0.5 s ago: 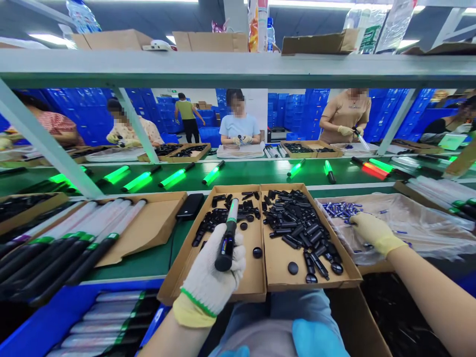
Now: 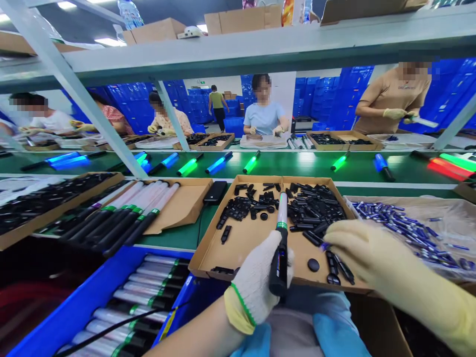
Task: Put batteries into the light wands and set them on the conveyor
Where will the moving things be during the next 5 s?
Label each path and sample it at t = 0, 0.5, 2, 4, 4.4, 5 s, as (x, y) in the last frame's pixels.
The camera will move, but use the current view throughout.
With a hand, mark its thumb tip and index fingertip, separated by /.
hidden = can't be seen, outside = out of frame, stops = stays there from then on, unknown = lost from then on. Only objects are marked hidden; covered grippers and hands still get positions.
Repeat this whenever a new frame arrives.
light wand with black handle: (281, 238) (261, 240) (200, 223) (222, 229) (234, 225) (247, 222)
blue battery: (325, 246) (257, 270) (203, 258) (222, 278) hidden hidden
black battery cover: hidden hidden hidden (238, 265) (238, 270) (251, 264)
left hand: (279, 234)/(289, 247) (258, 242)/(262, 242) (195, 231)/(209, 234) (214, 239)/(225, 245) (223, 246)/(225, 236) (257, 232)/(269, 231)
right hand: (341, 243)/(325, 242) (284, 288)/(252, 287) (334, 227)/(333, 217) (239, 255)/(238, 247) (238, 274)/(234, 266) (264, 284)/(251, 263)

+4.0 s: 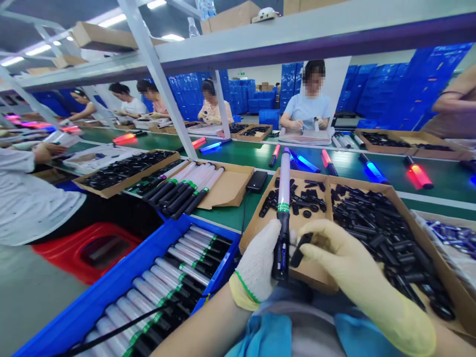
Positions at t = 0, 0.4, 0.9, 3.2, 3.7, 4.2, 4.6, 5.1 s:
light wand with black handle: (283, 213) (294, 212) (308, 211) hidden hidden hidden hidden hidden
light wand with black handle: hidden hidden hidden hidden (266, 167) (349, 243) (355, 245) (341, 243)
blue battery: hidden hidden hidden hidden hidden hidden (383, 290) (362, 295)
black battery cover: (300, 250) (300, 255) (314, 253) hidden hidden hidden hidden hidden
left hand: (275, 221)/(285, 228) (282, 229)/(283, 220) (322, 223)/(331, 225) unknown
right hand: (303, 241)/(299, 233) (301, 259)/(294, 250) (328, 276)/(317, 253) unknown

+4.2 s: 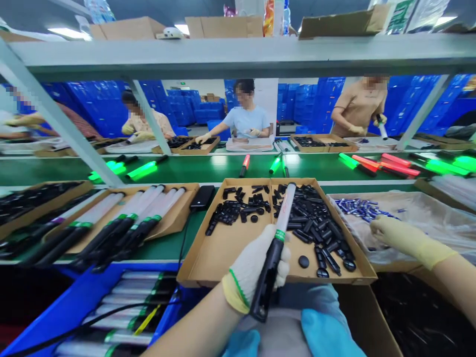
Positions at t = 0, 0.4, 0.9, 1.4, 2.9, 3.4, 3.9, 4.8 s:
light wand with black handle: (277, 245) (282, 245) (273, 246) (276, 244) (235, 216) (268, 235) (255, 239) (170, 240)
blue battery: hidden (296, 281) (279, 295) (272, 279) (229, 230) (267, 266) hidden hidden
blue battery: hidden hidden hidden hidden hidden (336, 227) (261, 277) (180, 274)
left hand: (276, 228)/(289, 238) (277, 229)/(292, 239) (268, 234)/(279, 234) (273, 230)/(289, 242) (236, 210)/(244, 211) (265, 230)/(276, 237) (255, 234)/(265, 244) (167, 237)/(185, 239)
right hand: (376, 230)/(379, 236) (310, 289)/(299, 283) (297, 316)/(281, 295) (374, 226)/(369, 227) (379, 233)/(386, 236) (333, 226)/(332, 217) (267, 282)/(256, 271) (239, 227)/(241, 223)

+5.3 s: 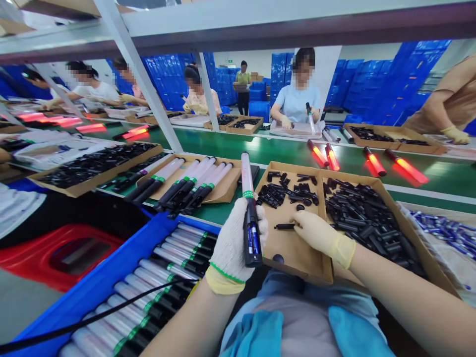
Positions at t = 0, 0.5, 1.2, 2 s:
light wand with black handle: (249, 206) (252, 213) (282, 226) (285, 216)
blue battery: (256, 240) (259, 250) hidden hidden
black battery cover: (285, 227) (282, 239) (295, 278) (291, 262)
left hand: (247, 202)/(260, 209) (248, 208)/(261, 213) (276, 217)/(293, 235) (270, 206)/(305, 228)
right hand: (297, 224)/(292, 226) (287, 238)/(280, 237) (301, 279)/(292, 258) (304, 263)/(304, 222)

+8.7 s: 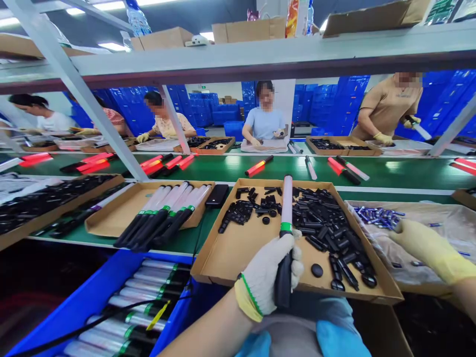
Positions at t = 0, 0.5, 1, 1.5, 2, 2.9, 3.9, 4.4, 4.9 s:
light wand with black handle: (286, 238) (287, 237) (281, 238) (280, 235) (299, 246) hidden (310, 253) (290, 232) (299, 241)
blue battery: hidden (315, 283) (294, 283) (287, 272) (291, 280) hidden hidden hidden hidden
blue battery: hidden hidden hidden hidden hidden (311, 312) (308, 284) (279, 249) hidden
left hand: (289, 235)/(297, 234) (292, 240)/(299, 234) (282, 237)/(294, 242) (282, 232)/(289, 242) (300, 240)/(310, 263) unknown

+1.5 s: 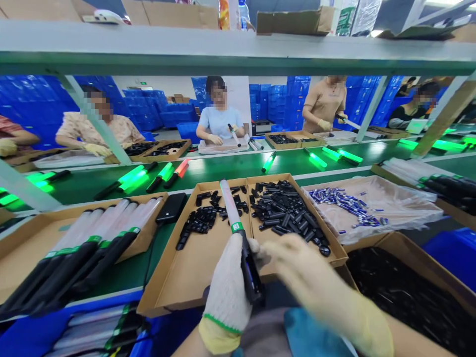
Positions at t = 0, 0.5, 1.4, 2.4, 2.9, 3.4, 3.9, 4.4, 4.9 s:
light wand with black handle: (240, 238) (260, 244) hidden (272, 248) (250, 233) (259, 239) (187, 261) (75, 295) (91, 298)
blue battery: hidden hidden (270, 312) (267, 282) (239, 254) hidden hidden hidden hidden
blue battery: hidden hidden hidden hidden hidden (286, 233) (209, 306) (68, 353) (83, 356)
left hand: (242, 235)/(251, 243) (261, 238)/(272, 258) unknown
right hand: (287, 251)/(274, 241) (327, 196)/(331, 194) (285, 302)/(270, 306) (278, 290)/(266, 293) (339, 196)/(341, 197) (297, 223)/(288, 224) (233, 315)/(212, 314) (225, 244)/(223, 250) (198, 244)/(199, 246)

